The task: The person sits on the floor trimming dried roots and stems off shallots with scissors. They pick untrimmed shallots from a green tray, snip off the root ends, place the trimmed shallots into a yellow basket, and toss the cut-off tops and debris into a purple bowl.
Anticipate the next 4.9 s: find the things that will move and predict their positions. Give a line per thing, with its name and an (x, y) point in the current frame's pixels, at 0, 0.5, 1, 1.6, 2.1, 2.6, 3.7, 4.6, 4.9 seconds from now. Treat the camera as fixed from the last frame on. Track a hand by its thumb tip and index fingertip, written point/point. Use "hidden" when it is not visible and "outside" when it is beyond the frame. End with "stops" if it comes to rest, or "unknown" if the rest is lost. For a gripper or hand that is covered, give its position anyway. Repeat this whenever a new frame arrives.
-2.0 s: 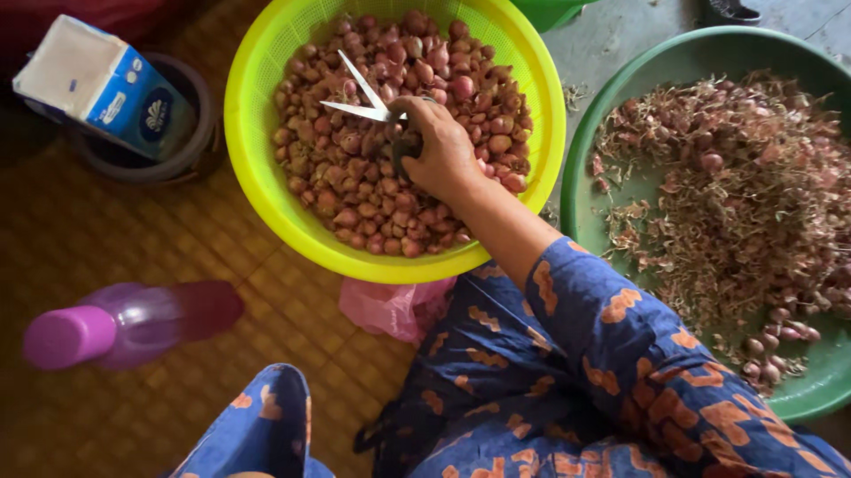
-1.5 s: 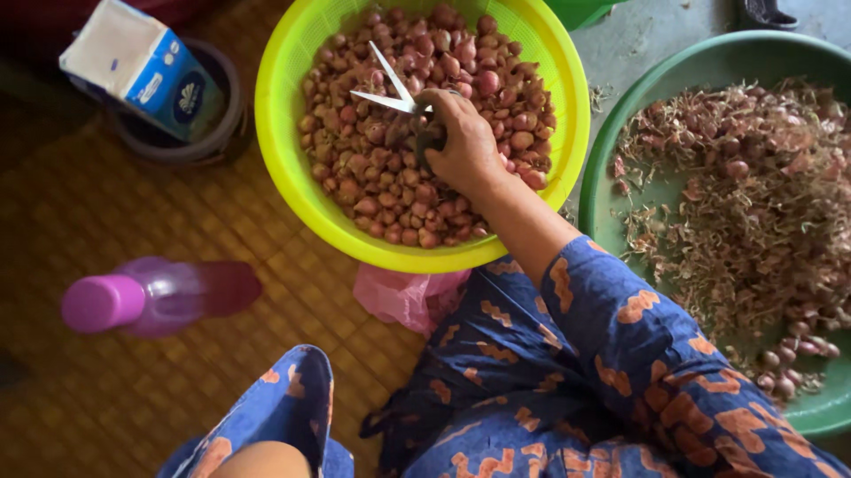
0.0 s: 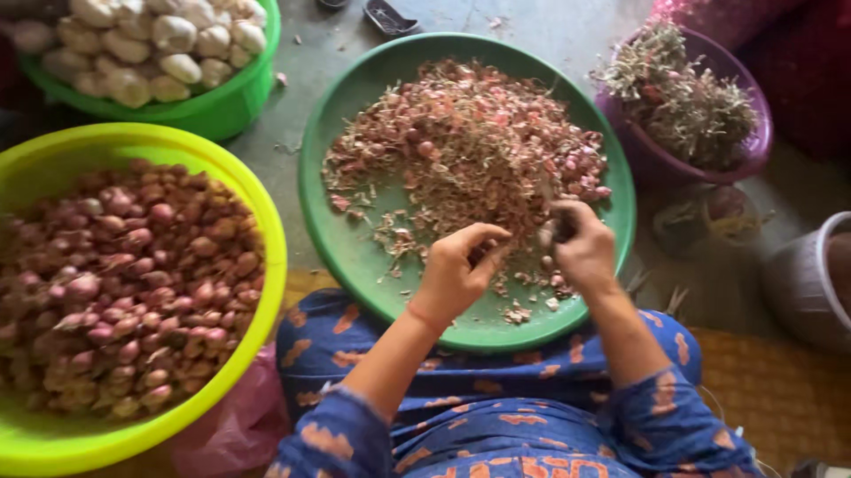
black-handled scissors: (555, 212) (551, 243) (531, 271) (569, 258) (564, 228) (546, 248) (565, 219) (560, 232) (559, 235)
handful of small shallots: hidden (522, 259) (495, 260) (491, 276) (505, 271) (507, 264) (498, 269) (494, 268) (491, 260)
left hand: (504, 255)/(507, 239) (522, 254)/(523, 250) (490, 250)/(493, 244) (488, 261)/(489, 257) (515, 262)/(516, 258) (511, 245)/(510, 244) (495, 248)/(492, 250) (502, 251)/(514, 242) (499, 250)/(498, 237)
right hand: (538, 228)/(540, 211) (533, 252)/(547, 227) (522, 298)/(535, 265) (551, 265)/(566, 248) (564, 238)/(572, 218) (527, 253)/(535, 219) (565, 233)/(573, 213) (567, 249)/(572, 222) (545, 251)/(558, 228)

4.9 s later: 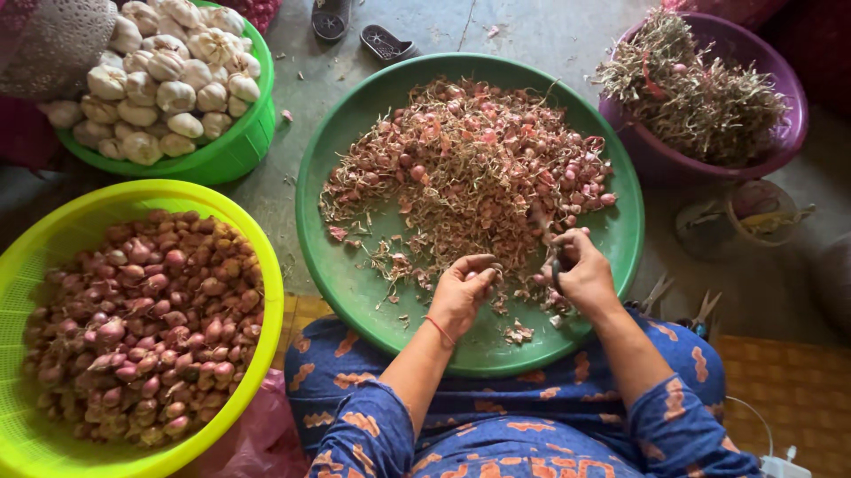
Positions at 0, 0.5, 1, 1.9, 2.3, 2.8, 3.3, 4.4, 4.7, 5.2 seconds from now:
black-handled scissors: (553, 252) (520, 292) (541, 256) (538, 295) (574, 260) (527, 283) (533, 300) (541, 243) (517, 275) (529, 290)
handful of small shallots: (485, 281) (485, 285) (484, 294) (498, 292) (488, 295) (503, 293) (499, 292) (495, 293) (494, 290) (481, 280)
left hand: (492, 271)/(492, 257) (491, 271)/(488, 263) (483, 268)/(485, 270) (503, 281)/(501, 275) (494, 280)/(493, 275) (513, 284)/(514, 281) (499, 278)/(499, 269) (502, 269)/(504, 266) (507, 271)/(505, 270) (481, 261)/(485, 254)
right hand: (540, 270)/(553, 245) (513, 317)/(528, 295) (544, 271)/(551, 246) (530, 320)/(544, 289) (556, 278)/(568, 261) (529, 295)/(522, 266) (523, 325)/(537, 300) (548, 252)/(553, 227) (524, 286)/(517, 256) (516, 312)/(535, 285)

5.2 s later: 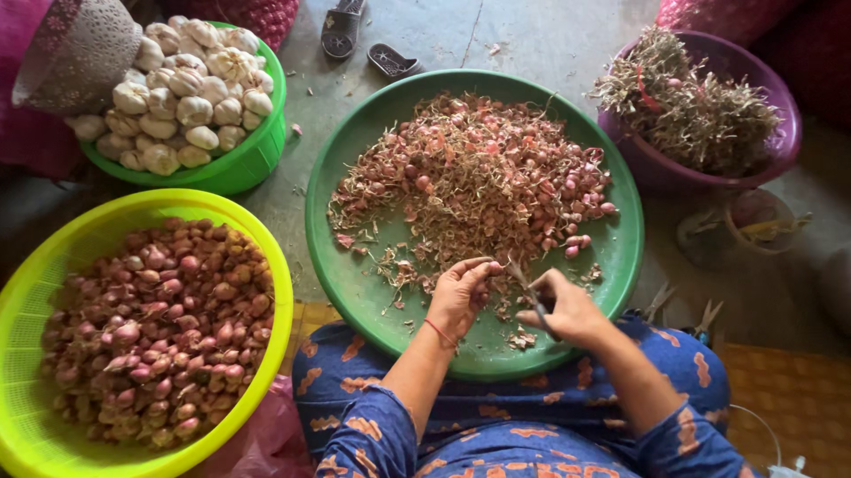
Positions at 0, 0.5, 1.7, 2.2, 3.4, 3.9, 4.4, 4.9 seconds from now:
black-handled scissors: (532, 295) (567, 245) (532, 301) (419, 294) (541, 274) (536, 293) (556, 270) (537, 262)
handful of small shallots: (484, 285) (486, 293) (488, 288) (388, 292) (508, 296) (483, 286) (488, 292) (499, 284)
left hand: (485, 266)/(488, 260) (488, 274)/(492, 275) (494, 275)/(495, 264) (386, 275)/(387, 269) (513, 286)/(515, 278) (494, 279)/(486, 273) (492, 284)/(489, 276) (512, 281)/(508, 265)
right hand: (519, 316)/(537, 290) (546, 260)/(567, 238) (519, 317)/(534, 302) (402, 311)/(404, 273) (520, 290)/(532, 263) (522, 314)/(543, 290) (536, 290)/(556, 269) (513, 264)/(526, 249)

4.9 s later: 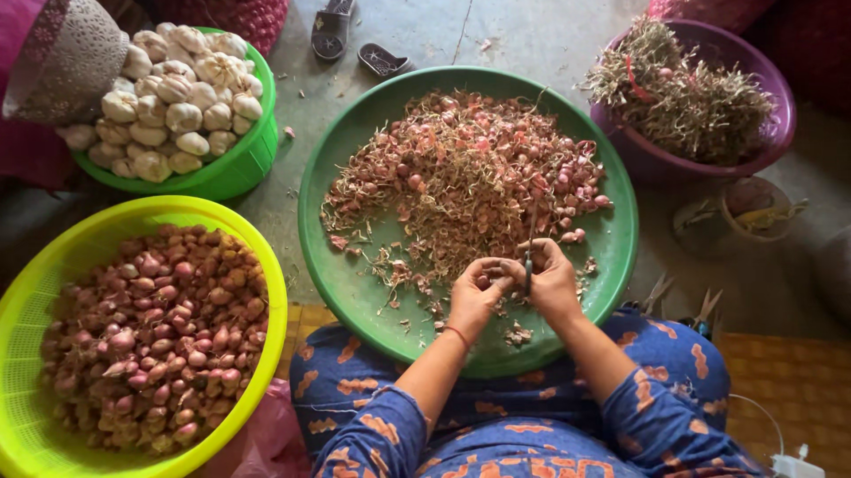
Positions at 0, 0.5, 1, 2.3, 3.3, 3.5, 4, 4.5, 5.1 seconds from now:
black-handled scissors: (529, 258) (522, 287) (523, 292) (515, 266) (542, 249) (484, 264) (502, 271) (492, 273) (501, 274)
handful of small shallots: (493, 280) (486, 283) (486, 285) (492, 281) (466, 285) (451, 279) (461, 302) (463, 299) (465, 296)
left hand: (506, 277)/(502, 261) (484, 271)/(484, 263) (482, 271)/(483, 261) (500, 274)/(499, 266) (459, 269)/(466, 265) (445, 267)/(448, 257) (466, 304)/(458, 294) (452, 305)/(443, 292) (465, 287)/(464, 293)
right hand: (506, 260)/(518, 245) (512, 308)/(530, 281) (511, 318)/(528, 295) (504, 276)/(514, 248) (528, 261)/(539, 237) (491, 271)/(494, 246) (493, 285)/(500, 259) (483, 301)/(486, 271) (482, 288)/(487, 261)

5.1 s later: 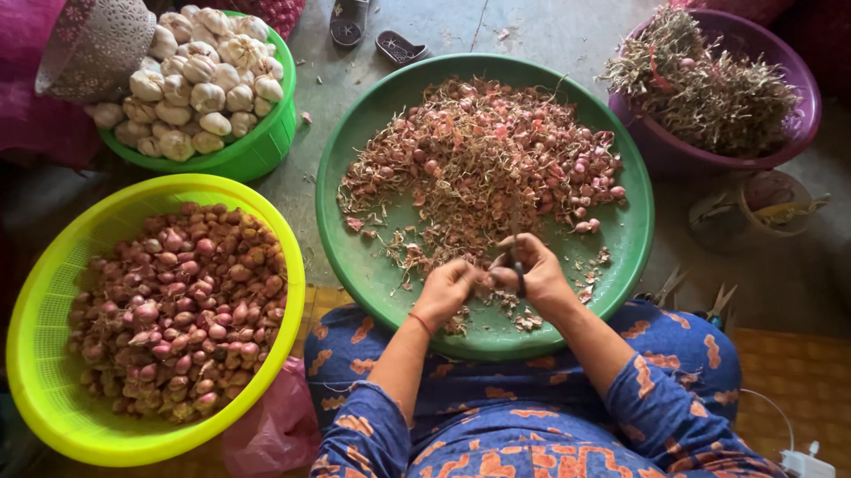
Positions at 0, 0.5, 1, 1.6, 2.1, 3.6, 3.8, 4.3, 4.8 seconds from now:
black-handled scissors: (516, 259) (520, 266) (518, 290) (512, 285) (526, 266) (510, 270) (513, 276) (532, 279) (509, 267)
handful of small shallots: (479, 280) (457, 269) (465, 274) (465, 273) (475, 273) (478, 277) (481, 283) (494, 288) hidden
left hand: (478, 272)/(477, 277) (472, 260)/(470, 255) (474, 265)/(474, 257) (479, 273)/(477, 261) (482, 273)/(481, 261) (488, 271)/(486, 273) (491, 273)/(488, 276) (494, 273)/(501, 275) (333, 287)/(328, 270)
right hand: (496, 272)/(502, 245) (503, 285)/(518, 261) (503, 301)/(517, 284) (504, 312)/(522, 285) (503, 285)/(510, 259) (493, 281)/(500, 249) (492, 286)/(497, 255) (510, 285)/(518, 256) (489, 279)/(497, 245)

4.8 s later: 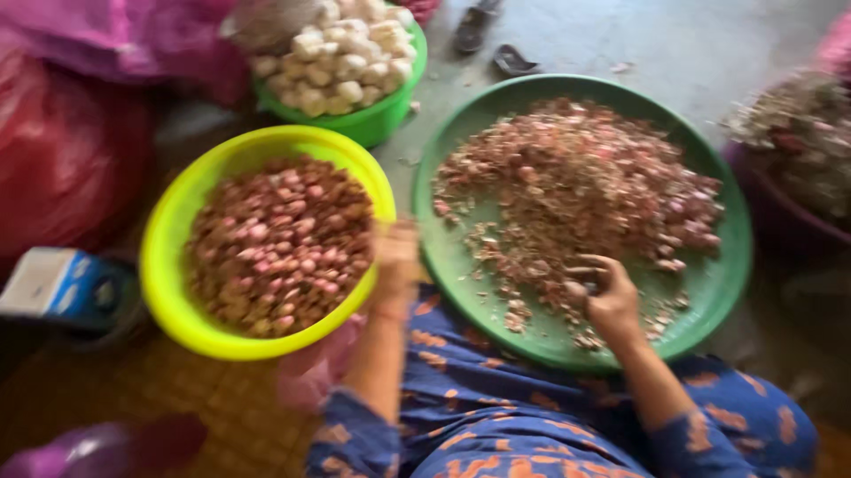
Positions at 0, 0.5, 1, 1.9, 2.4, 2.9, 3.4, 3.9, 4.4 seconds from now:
black-handled scissors: (588, 279) (608, 276) (794, 193) outside (710, 214) (537, 184) (625, 234) (605, 262) (584, 245)
left hand: (419, 253)/(420, 236) (498, 229)/(491, 209) (621, 243)/(624, 228) (643, 252)/(649, 237) (608, 273)/(617, 254) (540, 281)/(548, 266) (522, 243)/(530, 235) (530, 214)/(530, 206) (546, 259)/(546, 254)
right hand: (565, 284)/(580, 255) (589, 289)/(610, 267) (798, 174)/(819, 172) outside (687, 205)/(707, 184) (539, 187)/(539, 159) (607, 239)/(619, 219) (583, 264)/(601, 247) (561, 254)/(568, 232)

